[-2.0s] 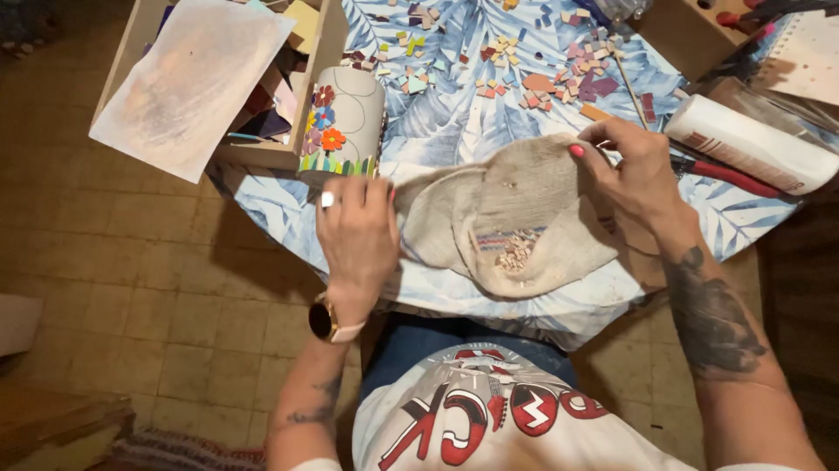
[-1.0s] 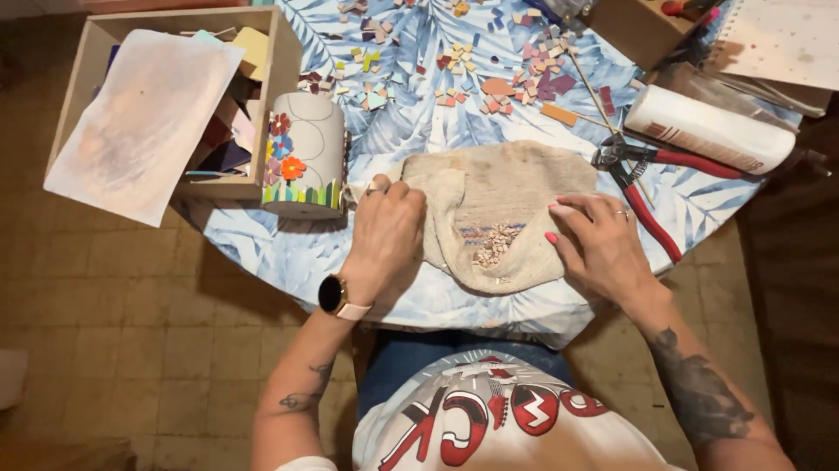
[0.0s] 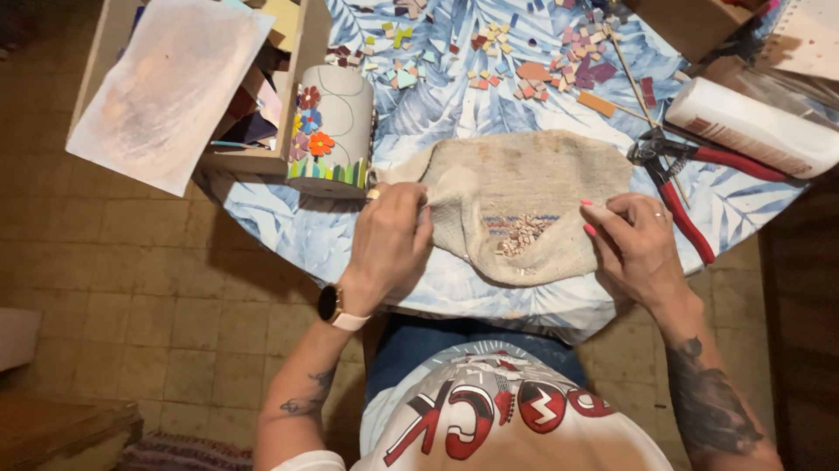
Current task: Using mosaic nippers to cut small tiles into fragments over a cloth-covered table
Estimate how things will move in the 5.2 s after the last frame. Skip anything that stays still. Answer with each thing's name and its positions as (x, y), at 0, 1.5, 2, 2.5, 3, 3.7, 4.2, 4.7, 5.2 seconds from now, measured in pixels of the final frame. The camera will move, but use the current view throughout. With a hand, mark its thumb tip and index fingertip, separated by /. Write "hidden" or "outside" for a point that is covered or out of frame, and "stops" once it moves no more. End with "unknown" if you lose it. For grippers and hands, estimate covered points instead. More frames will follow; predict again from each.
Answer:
beige striped cloth: (511, 205) (488, 202) stops
small purple tile piece: hidden hidden hidden hidden (461, 220) (481, 214) hidden hidden hidden
left hand: (430, 213)/(423, 200) (409, 246)/(425, 227) (415, 224)/(422, 220) (389, 231)/(400, 215) (443, 239)/(468, 207) (459, 240)/(485, 202) (424, 209)/(427, 163) (411, 187)/(426, 174) (406, 187)/(427, 169)
right hand: (592, 225)/(585, 212) (594, 86)/(602, 80) (598, 87)/(604, 82) (540, 143)/(525, 125) (489, 219)/(471, 209) (502, 226)/(499, 206) (606, 89)/(610, 85) (596, 48)/(599, 44) (581, 42)/(574, 28)

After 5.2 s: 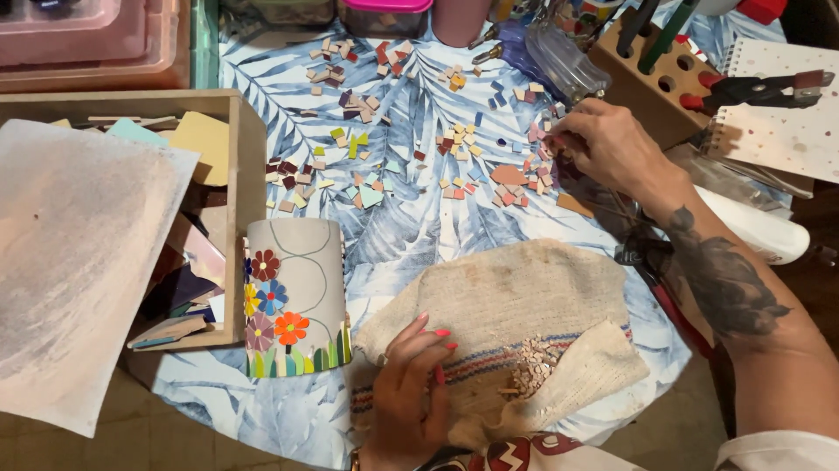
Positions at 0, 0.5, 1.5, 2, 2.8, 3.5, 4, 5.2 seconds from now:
small yellow tile piece: hidden hidden hidden hidden hidden hidden (453, 80) outside
left hand: (430, 374)/(452, 350) (433, 375)/(447, 351) (435, 374)/(452, 359) (435, 374)/(451, 359) (429, 381)/(446, 363) (428, 377)/(443, 361) (434, 376)/(446, 361) outside
right hand: (566, 146)/(556, 132) (508, 179)/(510, 172) (566, 184)/(546, 168) (514, 206)/(506, 194) (507, 225)/(500, 204) (514, 212)/(507, 195) (473, 103)/(465, 77) outside

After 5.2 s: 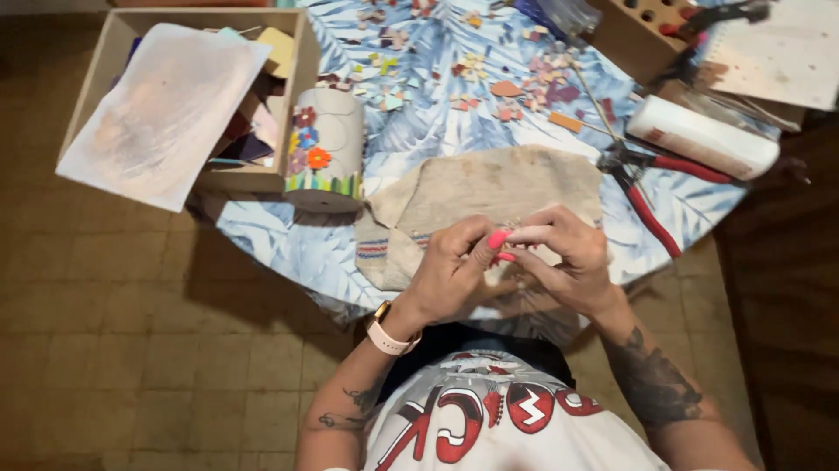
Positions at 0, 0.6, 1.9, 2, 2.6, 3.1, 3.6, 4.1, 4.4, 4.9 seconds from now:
red-handled mosaic nippers: (637, 170) (637, 168) (537, 211) (548, 204) (507, 172) stops
small yellow tile piece: (505, 241) hidden (462, 212) (466, 199) (453, 157) (463, 166) stops
left hand: (502, 234)/(500, 255) (487, 236)/(482, 261) (456, 202)/(454, 229) (462, 188)/(459, 215) (445, 148)/(446, 169) (460, 156)/(455, 175) (465, 160)/(459, 181) stops
right hand: (508, 250)/(507, 237) (630, 207)/(664, 208) (552, 242)/(536, 242) (545, 235)/(535, 235) (537, 193)/(520, 166) (538, 200)/(516, 165) (537, 200)/(514, 168) (539, 201)/(525, 178) (538, 200)/(523, 177) (536, 200)/(515, 168)

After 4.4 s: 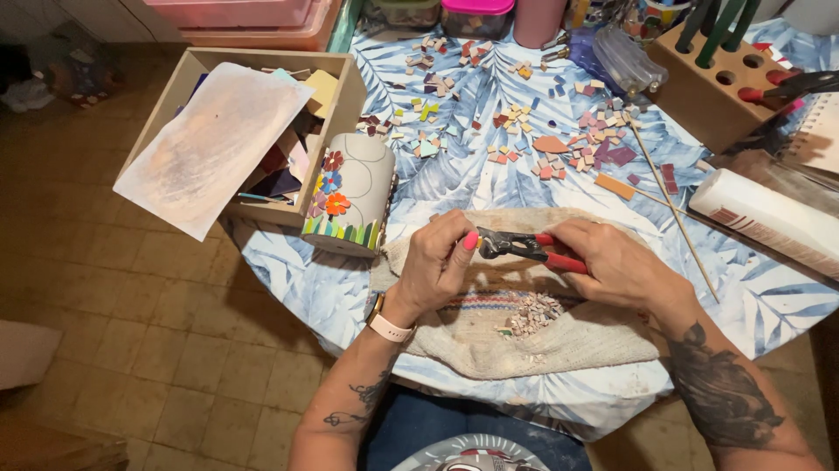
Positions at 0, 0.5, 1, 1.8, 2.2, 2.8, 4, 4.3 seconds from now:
right hand: (562, 277)/(548, 248) (560, 277)/(540, 237) (568, 278)/(544, 245) (557, 268)/(563, 257) (572, 272)/(540, 240) (566, 271)/(546, 244) (568, 264)/(553, 234) (565, 266)/(556, 242)

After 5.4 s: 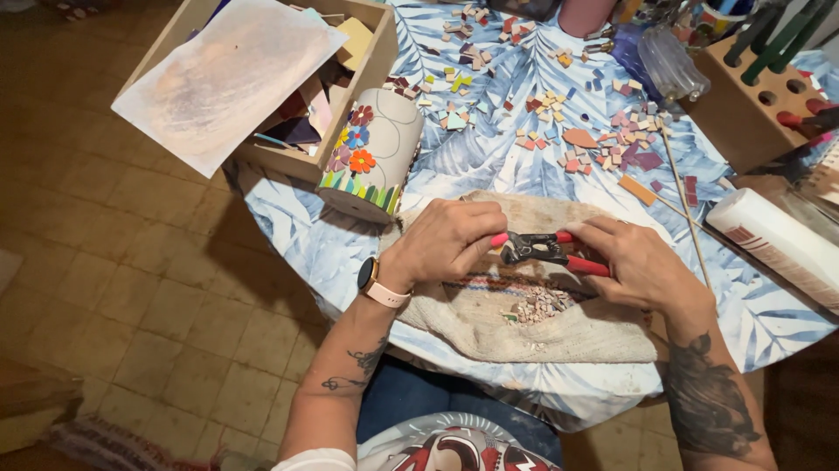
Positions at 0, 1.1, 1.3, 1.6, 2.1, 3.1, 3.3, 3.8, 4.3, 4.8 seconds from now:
red-handled mosaic nippers: (551, 249) (556, 233) stops
left hand: (494, 240)/(487, 239) (508, 215)/(502, 228) (507, 214)/(501, 227) (507, 213)/(501, 226) (510, 217)/(502, 233) (505, 212)/(499, 230) stops
right hand: (583, 274)/(565, 233) (583, 272)/(570, 230) (580, 271)/(569, 227) (579, 271)/(567, 226) (582, 269)/(576, 239) (582, 266)/(564, 221) (580, 267)/(561, 215) (580, 270)/(564, 227) stops

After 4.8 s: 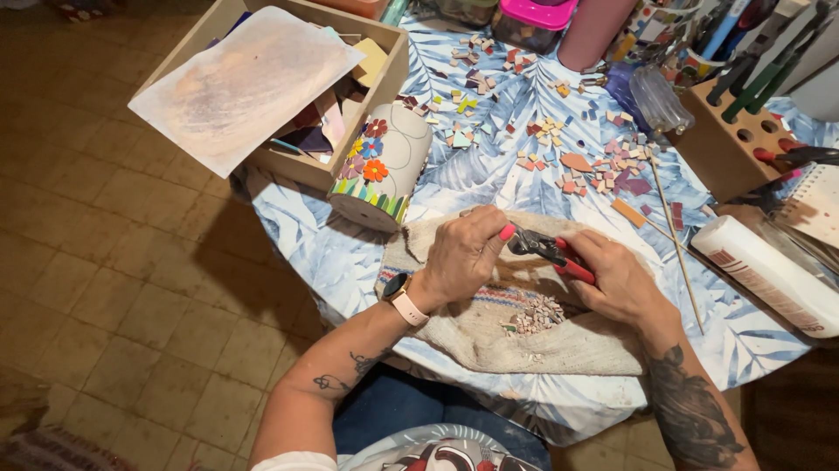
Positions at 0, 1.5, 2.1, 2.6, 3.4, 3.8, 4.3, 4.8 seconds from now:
red-handled mosaic nippers: (552, 251) (594, 248) (584, 246) (546, 247) stops
left hand: (509, 227)/(501, 245) (540, 256)/(531, 279) (527, 241)/(526, 263) (500, 212)/(495, 236) (510, 221)/(498, 240) (502, 218)/(495, 238) stops
right hand: (570, 285)/(559, 246) (537, 270)/(551, 253) (569, 264)/(570, 253) (560, 281)/(558, 250) stops

